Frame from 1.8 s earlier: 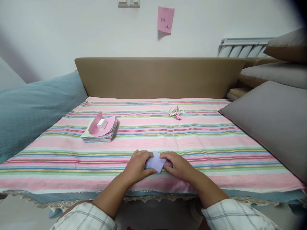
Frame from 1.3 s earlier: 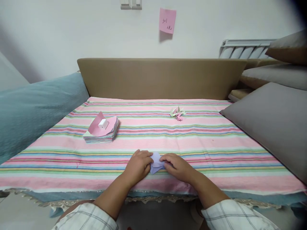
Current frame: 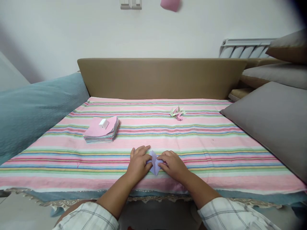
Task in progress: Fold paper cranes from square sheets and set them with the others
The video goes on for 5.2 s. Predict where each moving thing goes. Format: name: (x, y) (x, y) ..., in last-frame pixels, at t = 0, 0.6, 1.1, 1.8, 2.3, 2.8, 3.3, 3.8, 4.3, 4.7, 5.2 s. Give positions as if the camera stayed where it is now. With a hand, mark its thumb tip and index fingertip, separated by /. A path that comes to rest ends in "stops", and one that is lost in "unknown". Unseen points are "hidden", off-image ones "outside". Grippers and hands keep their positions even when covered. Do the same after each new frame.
lavender folded origami paper: (155, 164) (154, 163) (154, 162) (154, 161) (154, 161) (154, 159) (154, 160) (154, 159) (158, 158) stops
left hand: (149, 163)/(152, 163) (151, 164)/(153, 161) (153, 165)/(156, 165) (155, 165)/(155, 165) (159, 175)/(154, 167) (157, 168)/(154, 171) (156, 171)/(153, 165) (155, 169)/(157, 163) (161, 170)/(162, 154) (162, 169)/(161, 164) (159, 164)/(157, 159)
right hand: (159, 164)/(156, 159) (159, 165)/(155, 157) (159, 163)/(158, 164) (159, 164)/(159, 164) (159, 165)/(159, 163) (159, 165)/(159, 167) (160, 164)/(156, 162) (160, 163)/(157, 161) (167, 154)/(163, 155) (165, 157)/(162, 152) (165, 158)/(158, 153)

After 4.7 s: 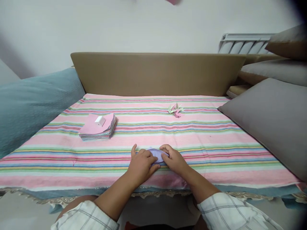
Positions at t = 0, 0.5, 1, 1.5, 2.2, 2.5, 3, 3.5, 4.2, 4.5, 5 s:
left hand: (159, 166)/(159, 161) (156, 161)/(154, 156) (152, 159)/(149, 163) (153, 159)/(151, 158) (155, 159)/(155, 152) (155, 158)/(158, 155) (155, 159)/(156, 158) (154, 159)/(155, 157) (152, 157)/(154, 154) (156, 160)/(162, 158) (160, 171)/(163, 160)
right hand: (163, 154)/(160, 150) (163, 155)/(155, 151) (158, 155)/(154, 151) (158, 159)/(155, 153) (159, 158)/(155, 153) (163, 155)/(158, 153) (162, 159)/(158, 156) (163, 160)/(160, 155) (163, 160)/(160, 157) (163, 160)/(160, 157) (168, 159)/(164, 158)

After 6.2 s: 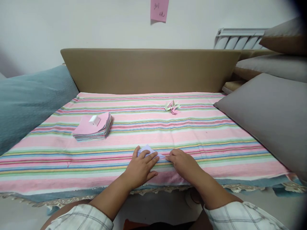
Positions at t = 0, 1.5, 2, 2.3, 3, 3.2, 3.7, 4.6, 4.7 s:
lavender folded origami paper: (152, 153) (147, 155) stops
left hand: (158, 174)/(161, 158) (145, 155)/(145, 151) (140, 157)/(141, 156) (141, 157)/(141, 156) (141, 155)/(138, 155) (140, 154)/(140, 151) (140, 152)/(139, 152) (138, 153)/(142, 153) (138, 153)/(142, 153)
right hand: (170, 159)/(168, 161) (153, 156)/(150, 152) (152, 160)/(150, 155) (151, 159)/(153, 159) (151, 160)/(149, 152) stops

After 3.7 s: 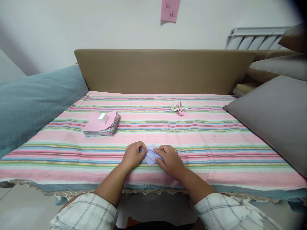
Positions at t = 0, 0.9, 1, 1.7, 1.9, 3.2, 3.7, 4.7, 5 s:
left hand: (146, 151)/(145, 151) (144, 152)/(148, 152) (143, 152)/(148, 152) (146, 153)/(144, 153) (148, 154)/(143, 153) (156, 160)/(156, 158) (156, 157)/(157, 156) stops
right hand: (156, 159)/(153, 150) (157, 159)/(153, 152) (157, 159)/(153, 152) (157, 158)/(154, 152) (157, 158)/(154, 152) (158, 158)/(158, 160) stops

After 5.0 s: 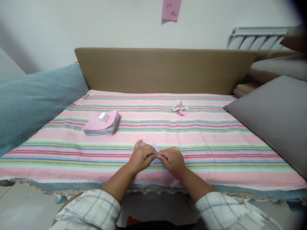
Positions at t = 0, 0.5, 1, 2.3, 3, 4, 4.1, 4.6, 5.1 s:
left hand: (156, 155)/(156, 157) (151, 155)/(154, 156) (142, 154)/(147, 154) (145, 156)/(146, 157) (154, 163)/(159, 150) (155, 163)/(160, 155) (156, 163)/(160, 155) (163, 170)/(161, 153) (163, 170)/(161, 154)
right hand: (159, 155)/(158, 157) (157, 160)/(157, 160) (155, 159)/(157, 161) (158, 155)/(156, 155) (159, 154)/(158, 152) (170, 158)/(165, 156) (172, 156)/(169, 158) (162, 151)/(166, 140) (173, 149)/(170, 140)

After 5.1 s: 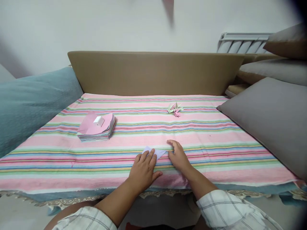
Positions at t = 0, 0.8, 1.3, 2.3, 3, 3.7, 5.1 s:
lavender folded origami paper: (156, 153) (155, 154) (156, 154) (150, 157) (148, 157) (148, 159) (148, 156)
left hand: (161, 173)/(158, 156) (161, 173)/(157, 156) (161, 174)/(158, 156) (150, 175)/(149, 155) (143, 181)/(145, 161) (146, 170)/(149, 162) (139, 156)/(143, 153)
right hand: (170, 151)/(167, 141) (156, 166)/(157, 152) (161, 163)/(165, 149) (151, 172)/(153, 149) (152, 177)/(150, 157) (152, 176)/(150, 157) (157, 157)/(154, 153)

